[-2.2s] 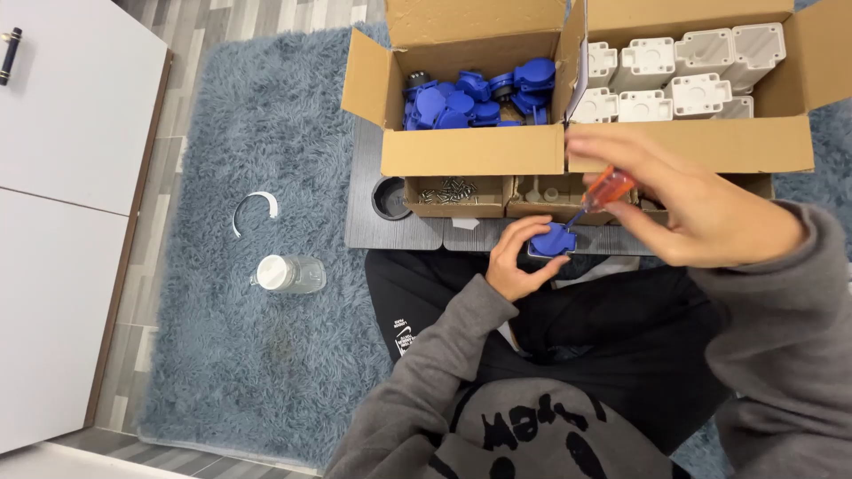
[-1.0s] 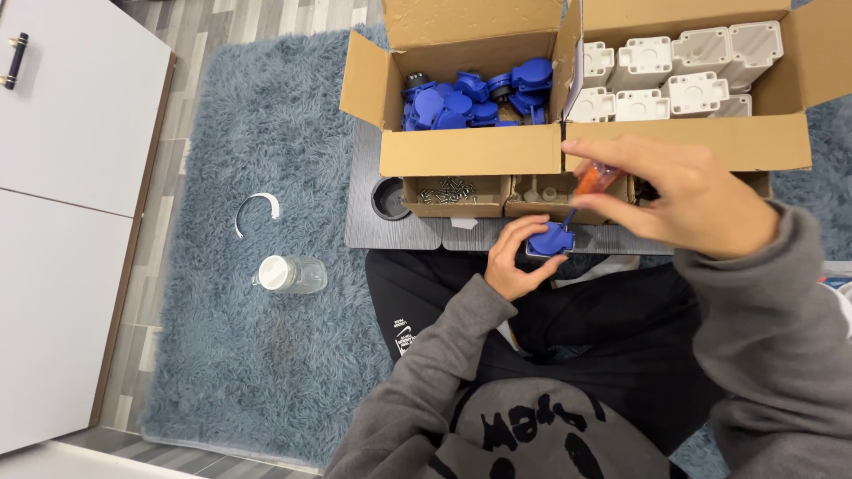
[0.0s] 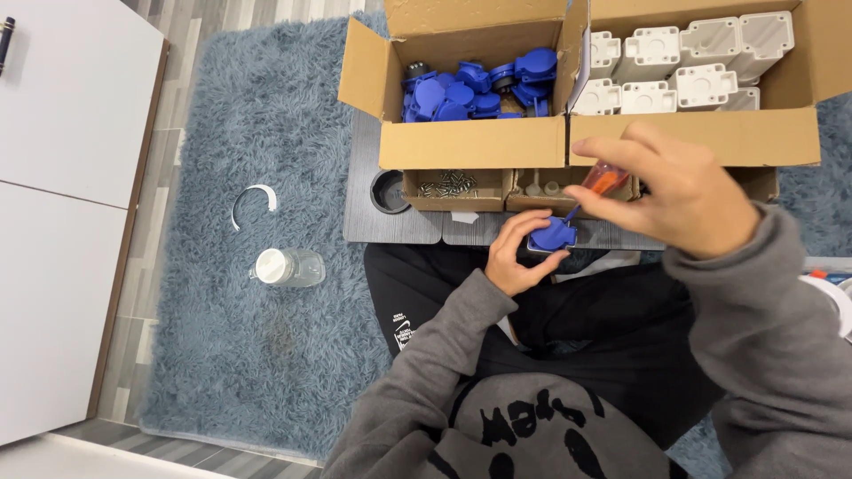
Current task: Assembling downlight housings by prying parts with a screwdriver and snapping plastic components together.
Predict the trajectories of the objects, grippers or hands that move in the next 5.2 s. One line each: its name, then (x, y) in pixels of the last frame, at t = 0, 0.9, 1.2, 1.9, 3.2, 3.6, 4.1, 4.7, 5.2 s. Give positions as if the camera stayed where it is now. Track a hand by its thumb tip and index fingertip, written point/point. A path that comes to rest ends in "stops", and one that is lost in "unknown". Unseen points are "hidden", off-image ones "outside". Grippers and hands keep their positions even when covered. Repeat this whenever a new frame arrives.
orange-handled screwdriver: (595, 188) (603, 194) (629, 180) (530, 191) (619, 227) (633, 239) (643, 238) (688, 218) (681, 218)
small metal screw: hidden hidden hidden hidden (483, 201) (493, 215) (508, 225) (541, 246) (569, 247)
left hand: (564, 254)/(547, 222) (565, 257)/(546, 223) (564, 257)/(546, 228) (567, 252)/(552, 220) (491, 221)/(473, 187) (494, 223)/(497, 208) (502, 232)/(511, 219) (535, 254)/(541, 240) (576, 258)/(571, 229)
right hand: (578, 192)/(582, 143) (589, 211)/(620, 150) (624, 192)/(679, 129) (530, 200)/(551, 184) (657, 241)/(707, 233) (678, 249)/(727, 243) (691, 247)/(739, 235) (736, 207)/(825, 162) (708, 209)/(779, 166)

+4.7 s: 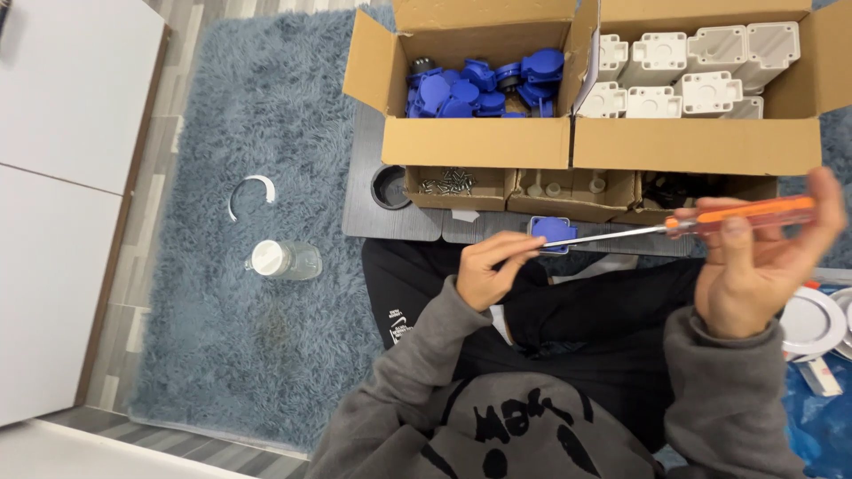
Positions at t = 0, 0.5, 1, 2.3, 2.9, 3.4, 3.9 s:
orange-handled screwdriver: (686, 225) (679, 223) (644, 231) (637, 228) (630, 235) (632, 226) (622, 231)
small metal screw: (539, 246) (568, 248) (563, 247) hidden hidden hidden hidden
left hand: (533, 254)/(540, 240) (573, 260)/(569, 230) (572, 259)/(568, 231) (576, 262)/(572, 234) stops
right hand: (733, 216)/(822, 175) (706, 216)/(778, 176) (658, 242)/(707, 195) (603, 222)/(655, 186) (666, 260)/(641, 183) (603, 201)/(639, 168) (623, 249)/(628, 184)

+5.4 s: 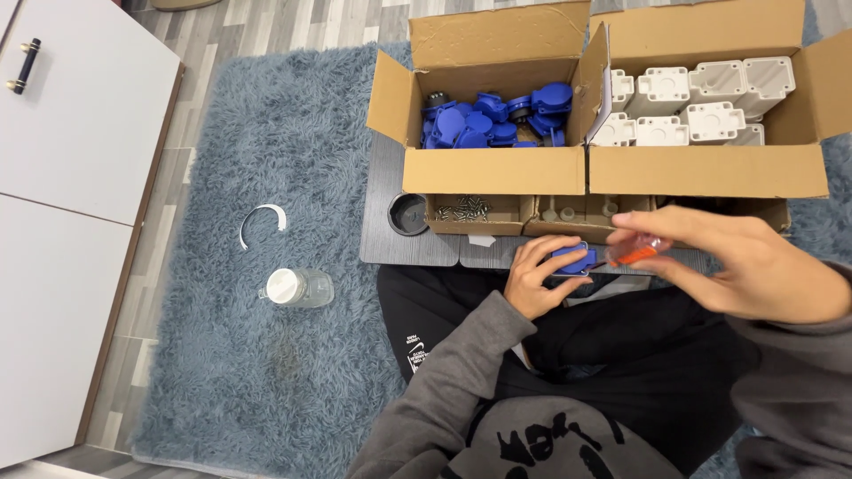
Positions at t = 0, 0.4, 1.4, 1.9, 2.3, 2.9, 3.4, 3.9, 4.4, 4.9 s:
orange-handled screwdriver: (628, 254) (632, 248) (628, 247) (627, 249) (624, 257) (620, 249) (625, 248) (678, 232) (594, 237) (532, 215)
right hand: (649, 277)/(618, 216) (597, 241)/(626, 196) (622, 261)/(617, 190) (617, 251)/(622, 207) (653, 276)/(613, 230) (645, 268)/(616, 212) (627, 267)/(646, 207) (699, 239)/(789, 204) (608, 254)/(643, 246) (529, 225)/(544, 214)

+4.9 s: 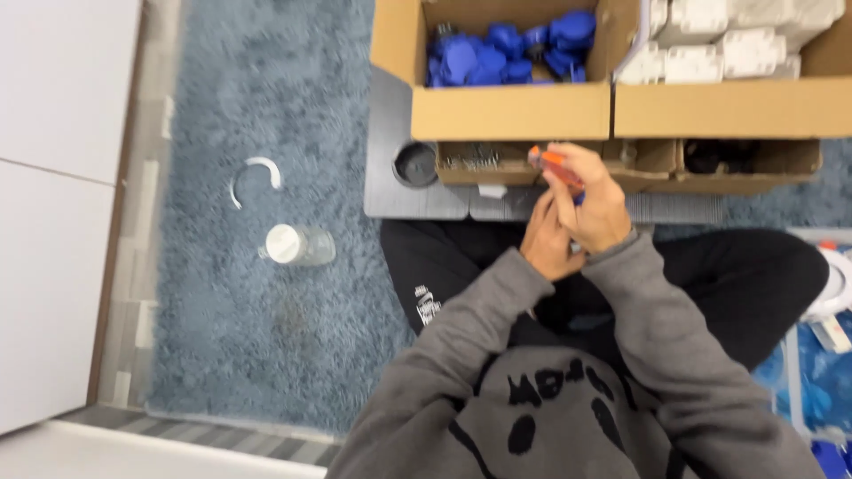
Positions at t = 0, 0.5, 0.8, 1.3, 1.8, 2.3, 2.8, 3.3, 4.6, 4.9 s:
orange-handled screwdriver: (547, 162) (609, 184) (628, 205) (632, 225) (641, 236) (645, 259) (593, 277) (582, 287) (549, 171) (565, 163)
small metal screw: hidden (520, 139) (509, 157) (513, 185) (515, 202) (523, 250) (526, 303) hidden (587, 223) hidden
left hand: (588, 236)/(585, 204) (539, 224)/(530, 198) (489, 205)/(477, 174) (506, 201)/(507, 176) (507, 209)/(505, 197) (516, 255)/(511, 250) (579, 304)/(571, 264) (585, 305)/(600, 273) (562, 176)/(535, 125) (577, 171)/(560, 120)
right hand: (543, 174)/(561, 160) (626, 204)/(670, 199) (665, 224)/(707, 225) (674, 247)/(716, 244) (688, 258)/(729, 249) (689, 270)/(727, 251) (609, 272)/(650, 236) (575, 295)/(606, 255) (562, 223)/(595, 191) (561, 218)/(593, 185)

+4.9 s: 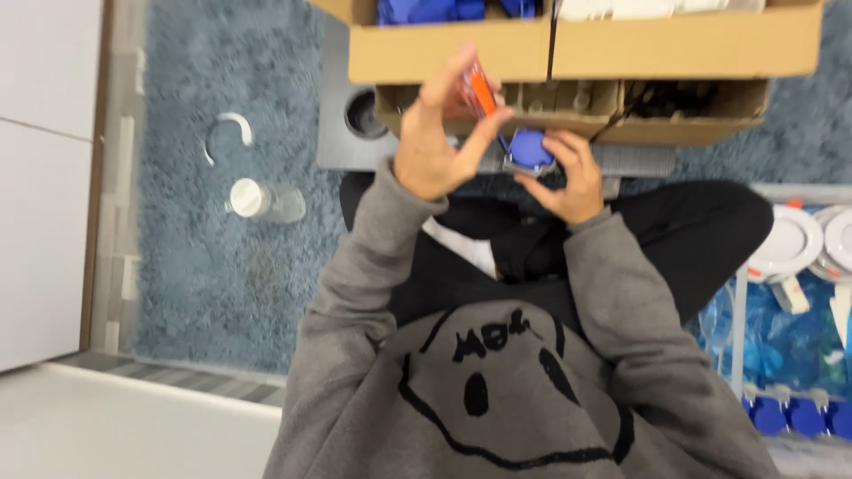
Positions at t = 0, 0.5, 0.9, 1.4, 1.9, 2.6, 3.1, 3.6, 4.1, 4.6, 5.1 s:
orange-handled screwdriver: (486, 104) (493, 120) (495, 120) (495, 125) (499, 125) (509, 133) (515, 137) (517, 133) (510, 133) (517, 136) (515, 127)
left hand: (507, 116)/(468, 53) (495, 95)/(499, 54) (509, 107)/(508, 63) (511, 117)/(506, 64) (521, 128)/(513, 73) (501, 118)/(515, 71) (514, 124)/(537, 82) (515, 115)/(535, 74) (505, 114)/(531, 75) (515, 119)/(538, 77) (526, 123)/(534, 69)

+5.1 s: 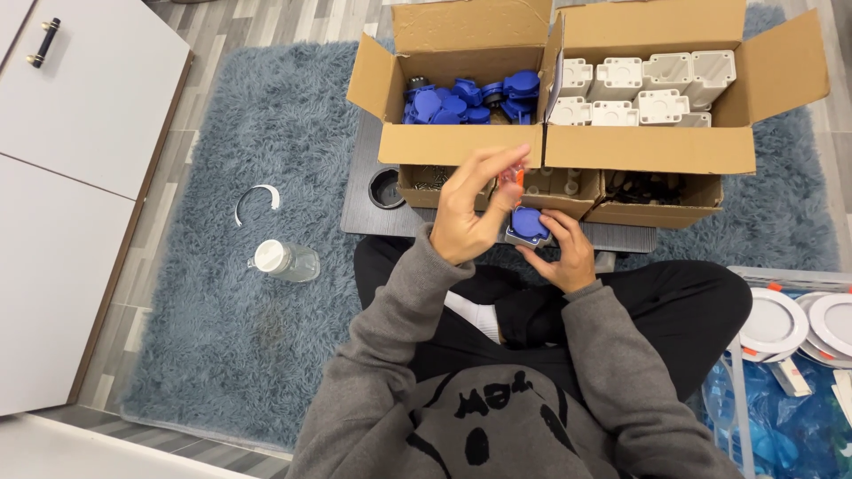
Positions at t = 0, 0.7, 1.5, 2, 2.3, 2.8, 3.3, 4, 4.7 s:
left hand: (524, 186)/(529, 146) (525, 189)/(523, 151) (528, 192)/(524, 148) (529, 188)/(519, 147) (505, 178)/(527, 148) (504, 178)/(525, 149) (505, 177)/(523, 144) (532, 194)/(525, 150) (524, 192)/(530, 153)

